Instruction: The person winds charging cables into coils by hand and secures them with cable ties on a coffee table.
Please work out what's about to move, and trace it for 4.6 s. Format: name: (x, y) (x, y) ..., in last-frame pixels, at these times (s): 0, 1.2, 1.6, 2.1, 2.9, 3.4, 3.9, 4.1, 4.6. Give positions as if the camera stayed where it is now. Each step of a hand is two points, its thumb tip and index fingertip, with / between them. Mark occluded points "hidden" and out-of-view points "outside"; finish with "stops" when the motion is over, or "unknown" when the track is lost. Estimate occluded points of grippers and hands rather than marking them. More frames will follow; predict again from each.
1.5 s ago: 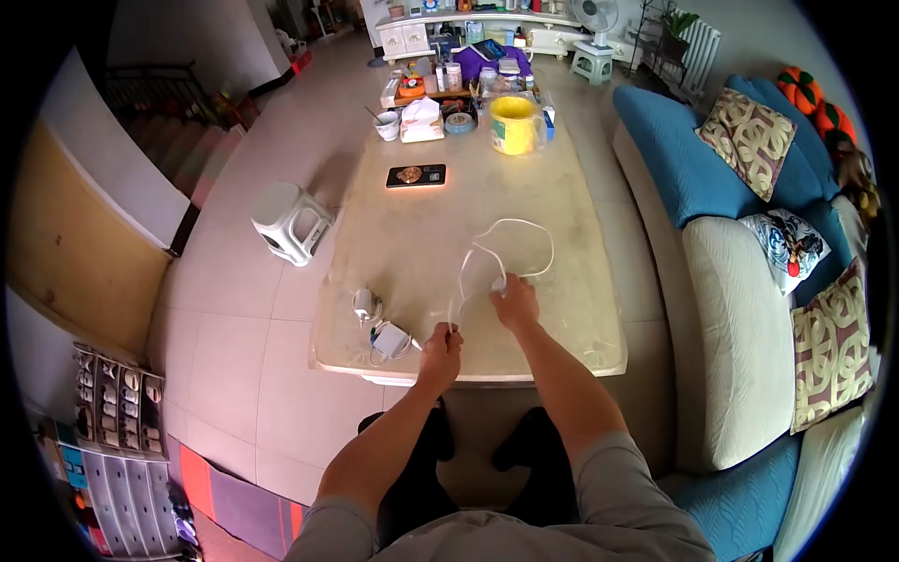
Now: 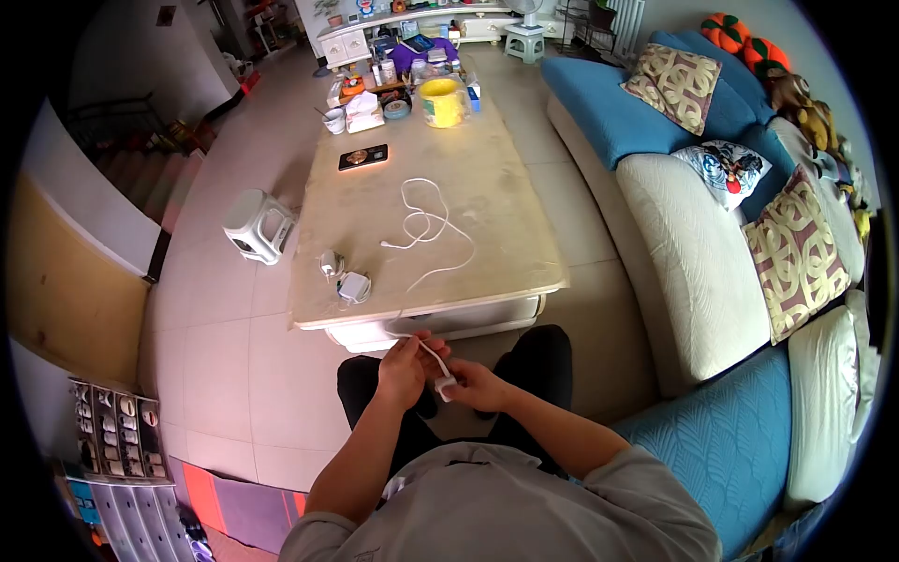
white charger with long cable: (445, 382) (430, 376) (428, 384) (370, 363) (391, 391) (385, 357) (382, 367) (387, 366) (409, 369)
left hand: (411, 335)/(427, 333) (422, 335)/(433, 329) (405, 341)/(425, 329) (353, 331)/(365, 317) (343, 357)/(372, 336) (353, 331)/(350, 303) (327, 335)/(346, 306) (345, 333)/(357, 304) (417, 351)/(425, 334)
right hand: (443, 393)/(436, 380) (477, 288)/(475, 263) (417, 329)/(411, 318) (405, 362)/(404, 360) (411, 340)/(415, 339) (417, 343)/(416, 341) (418, 349)/(412, 340) (419, 352)/(414, 345) (418, 354)/(420, 345)

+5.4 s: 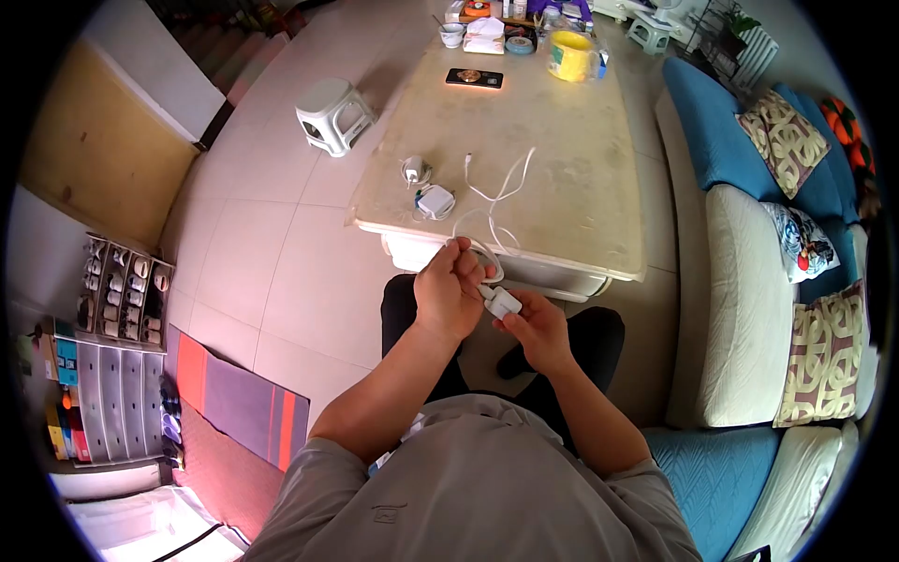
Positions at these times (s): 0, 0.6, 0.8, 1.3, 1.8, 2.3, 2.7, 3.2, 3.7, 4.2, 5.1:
white charger with long cable: (499, 299) (513, 307) (509, 311) (495, 323) (464, 280) (476, 336) (486, 310) (483, 266) (488, 323) (494, 304) (473, 276)
left hand: (452, 243)/(465, 244) (462, 247)/(477, 257) (475, 241)/(493, 253) (453, 257)/(500, 240) (465, 248)/(465, 208) (505, 274)/(518, 308) (457, 248)/(472, 270) (491, 259)/(490, 264) (499, 263)/(505, 308) (493, 265)/(504, 287) (448, 231)/(473, 211)
right hand: (503, 315)/(501, 297) (510, 327)/(509, 299) (521, 312)/(517, 287) (519, 261)/(519, 256) (517, 289)/(518, 284) (513, 297)/(520, 296) (524, 275)/(524, 277) (507, 309)/(511, 301) (513, 296)/(524, 290) (517, 281)/(505, 265) (531, 285)/(531, 283)

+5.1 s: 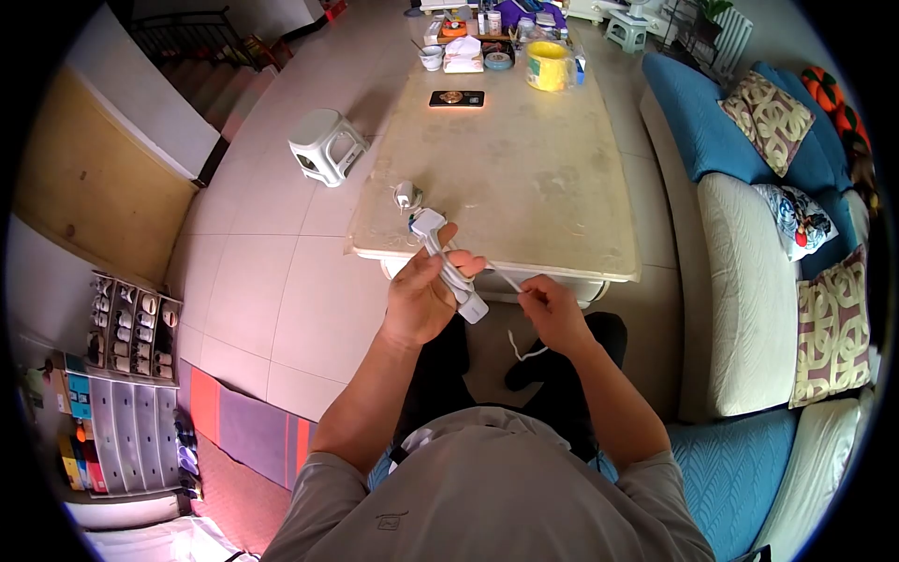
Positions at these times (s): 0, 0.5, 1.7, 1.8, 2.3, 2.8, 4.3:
white charger with long cable: (464, 292) (480, 311) (465, 289) (463, 288) (493, 342) (493, 347) (500, 325)
left hand: (433, 252)/(457, 231) (471, 261)/(505, 281) (422, 256)/(452, 248) (435, 258)/(453, 238) (514, 307)/(503, 343) (504, 338)/(503, 343) (505, 289)/(509, 309)
right hand: (521, 296)/(521, 294) (510, 336)/(507, 330) (524, 303)/(523, 311) (518, 320)/(517, 326) (517, 336)/(522, 330) (528, 314)/(521, 307) (525, 314)/(507, 290)

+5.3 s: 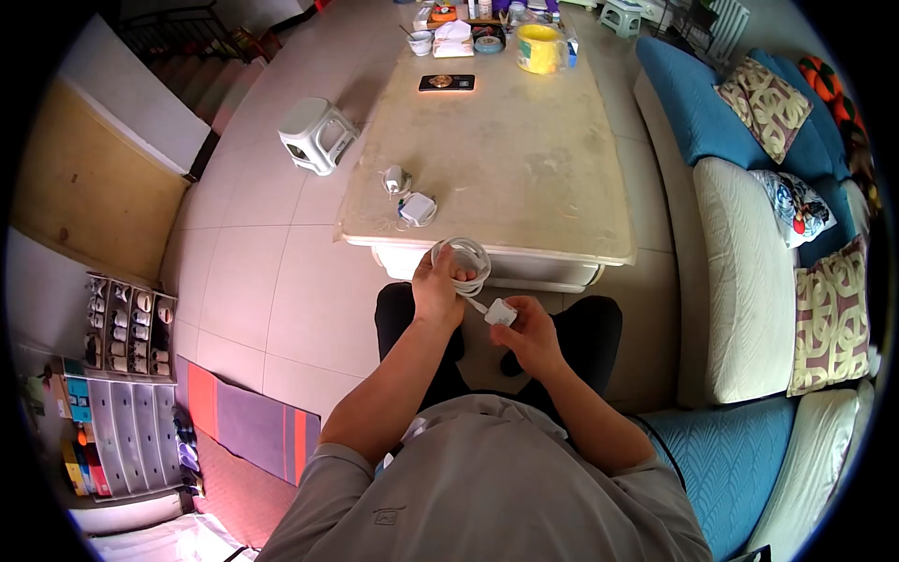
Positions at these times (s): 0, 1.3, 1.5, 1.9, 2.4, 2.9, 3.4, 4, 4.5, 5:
white charger with long cable: (472, 278) (498, 281) (500, 282) (503, 294) (511, 300) (502, 300) (500, 292) (507, 301) (511, 278) (504, 275)
left hand: (445, 247)/(452, 249) (483, 289)/(488, 259) (485, 293)/(487, 263) (483, 298)/(495, 275) (503, 312)/(501, 279) (496, 302)/(491, 279) (486, 288)/(481, 275) (474, 284)/(456, 264) (426, 207)/(397, 205) (431, 219)/(406, 210)
right hand: (494, 326)/(502, 306) (502, 300)/(509, 277) (503, 299)/(517, 268) (501, 308)/(518, 277) (511, 290)/(523, 279) (507, 292)/(508, 275) (508, 286)/(506, 278) (510, 299)/(506, 292) (517, 272)/(512, 268) (508, 268)/(503, 264)

